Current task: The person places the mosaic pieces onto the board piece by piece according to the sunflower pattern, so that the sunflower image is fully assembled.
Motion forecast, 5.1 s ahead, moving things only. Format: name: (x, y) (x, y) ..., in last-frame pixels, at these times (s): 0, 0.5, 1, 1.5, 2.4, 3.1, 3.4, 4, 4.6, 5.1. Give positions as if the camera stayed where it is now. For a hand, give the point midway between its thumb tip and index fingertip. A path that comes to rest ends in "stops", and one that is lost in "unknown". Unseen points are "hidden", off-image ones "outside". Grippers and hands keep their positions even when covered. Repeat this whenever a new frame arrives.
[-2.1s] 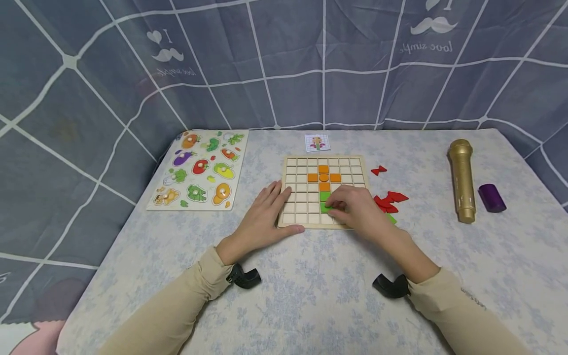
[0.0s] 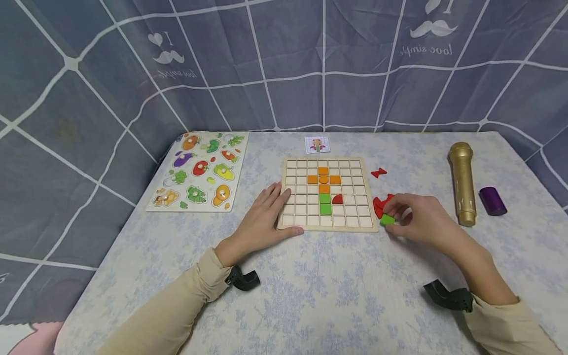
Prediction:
green square tile: (387, 220) (349, 217) (327, 220) stops
red quarter-circle tile: hidden hidden hidden hidden hidden (373, 196) (352, 196) (320, 191) (313, 196) (313, 197)
right hand: (383, 224) (346, 219) (325, 226) (323, 225) (376, 200) (369, 198) (346, 198) (315, 192) stops

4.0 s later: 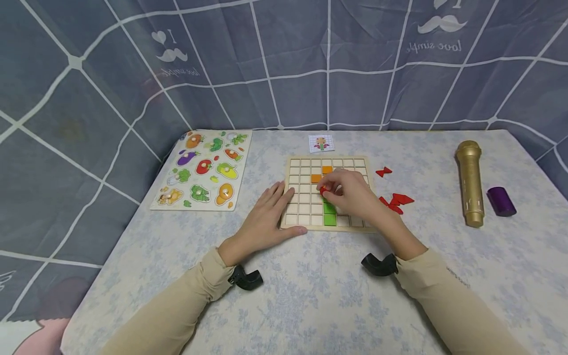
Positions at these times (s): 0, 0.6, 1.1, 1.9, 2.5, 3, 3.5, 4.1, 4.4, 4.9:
red quarter-circle tile: (399, 198) (399, 198) (399, 198) (399, 198) (399, 198) (399, 198) (398, 198) (388, 178) (360, 185) (344, 205)
right hand: (319, 192) (316, 192) (316, 193) (314, 200) (343, 177) (397, 188) (398, 200) (383, 183) (356, 189) (342, 203)

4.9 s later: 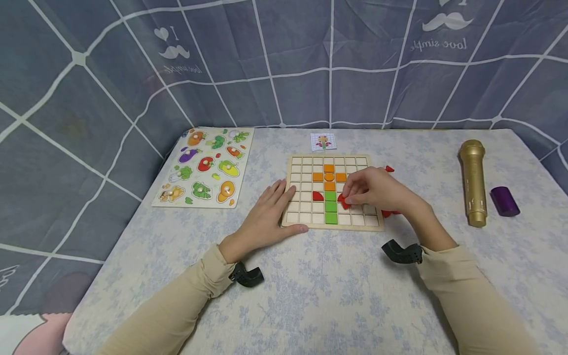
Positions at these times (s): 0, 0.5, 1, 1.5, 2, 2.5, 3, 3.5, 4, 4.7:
red quarter-circle tile: (384, 201) (384, 201) (384, 201) (384, 201) (385, 199) (384, 199) (378, 188) (340, 189) (322, 206) (320, 205)
right hand: (344, 201) (343, 203) (344, 201) (380, 200) (378, 202) (379, 202) (370, 194) (335, 193) (316, 202) (318, 209)

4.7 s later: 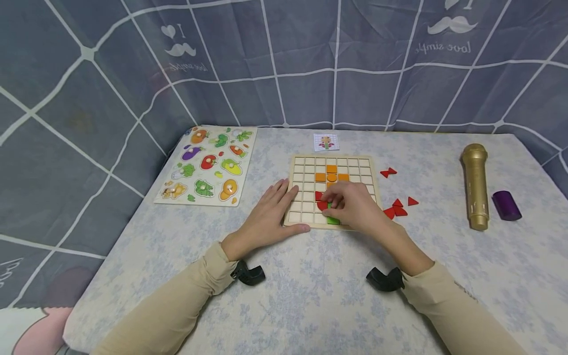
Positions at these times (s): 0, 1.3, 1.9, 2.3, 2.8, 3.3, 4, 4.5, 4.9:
red quarter-circle tile: (390, 213) (390, 213) (390, 212) (388, 210) (383, 200) (355, 197) stops
right hand: (320, 209) (379, 200) (384, 215) (386, 214) (380, 205) (354, 201) (347, 198) (349, 195) (360, 198)

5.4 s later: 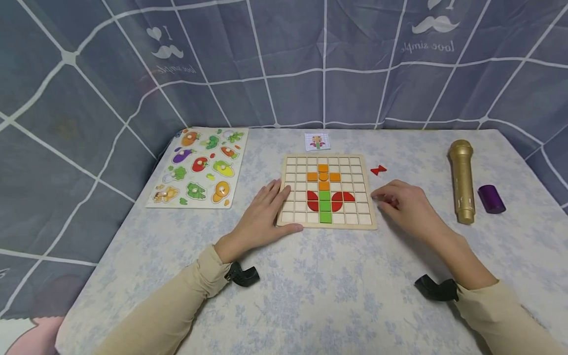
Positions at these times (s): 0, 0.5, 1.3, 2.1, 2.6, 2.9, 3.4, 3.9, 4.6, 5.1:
red quarter-circle tile: hidden (390, 208) (383, 209) (343, 198) (306, 195) (301, 197) stops
small red triangle tile: (382, 169) (382, 169) (382, 169) (382, 169) (382, 169) (382, 169) (382, 169) (381, 169) (380, 170) (359, 171)
right hand: (373, 200) (384, 209) (383, 213) (342, 198) (302, 195) (299, 198) (304, 195) (347, 170) (377, 171) (356, 172)

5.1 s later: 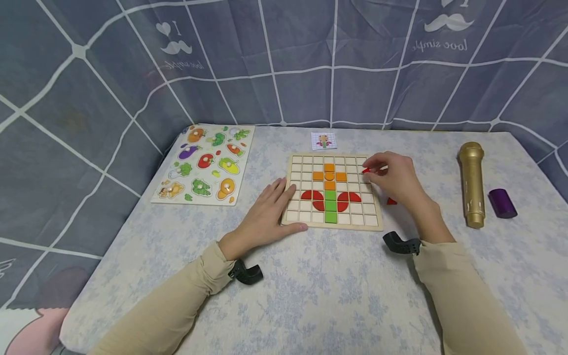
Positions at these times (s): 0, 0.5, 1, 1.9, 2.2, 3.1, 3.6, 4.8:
small red triangle tile: (367, 171) (343, 184) (342, 185) (340, 186) (340, 186) (340, 186) hidden hidden
small red triangle tile: (382, 172) hidden hidden hidden hidden (360, 170) (325, 186) (320, 184)
right hand: (363, 172) (339, 186) (340, 184) (343, 181) (364, 167) (353, 170) (318, 188) (314, 185)

